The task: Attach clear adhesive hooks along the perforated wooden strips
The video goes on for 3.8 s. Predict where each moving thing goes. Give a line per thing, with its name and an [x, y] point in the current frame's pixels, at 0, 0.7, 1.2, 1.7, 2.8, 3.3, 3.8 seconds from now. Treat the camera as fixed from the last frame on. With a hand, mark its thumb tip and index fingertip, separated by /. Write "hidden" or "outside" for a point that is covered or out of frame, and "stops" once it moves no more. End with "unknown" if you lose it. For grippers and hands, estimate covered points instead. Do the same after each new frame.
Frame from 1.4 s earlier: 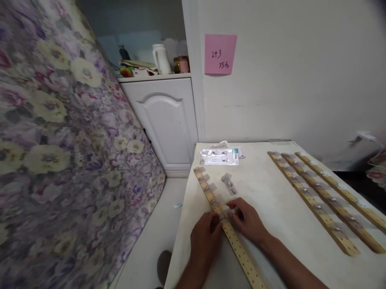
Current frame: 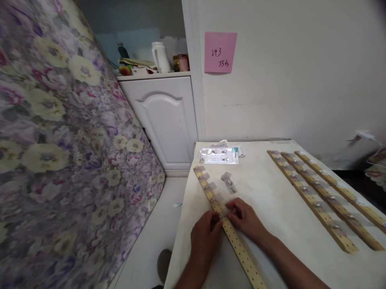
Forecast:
clear adhesive hook: [232, 187] [232, 187] [232, 187] [232, 187] [233, 189] [247, 200] [233, 230]
left hand: [220, 223]/[219, 216] [220, 222]/[220, 218] [220, 222]/[220, 217] [220, 222]/[220, 217] [218, 222]/[217, 218] [218, 220]/[219, 221] [228, 227]/[231, 236]
right hand: [230, 215]/[228, 209] [231, 215]/[229, 209] [226, 212]/[228, 210] [225, 212]/[231, 210] [240, 193]/[241, 197] [253, 204]/[253, 209] [241, 233]/[243, 236]

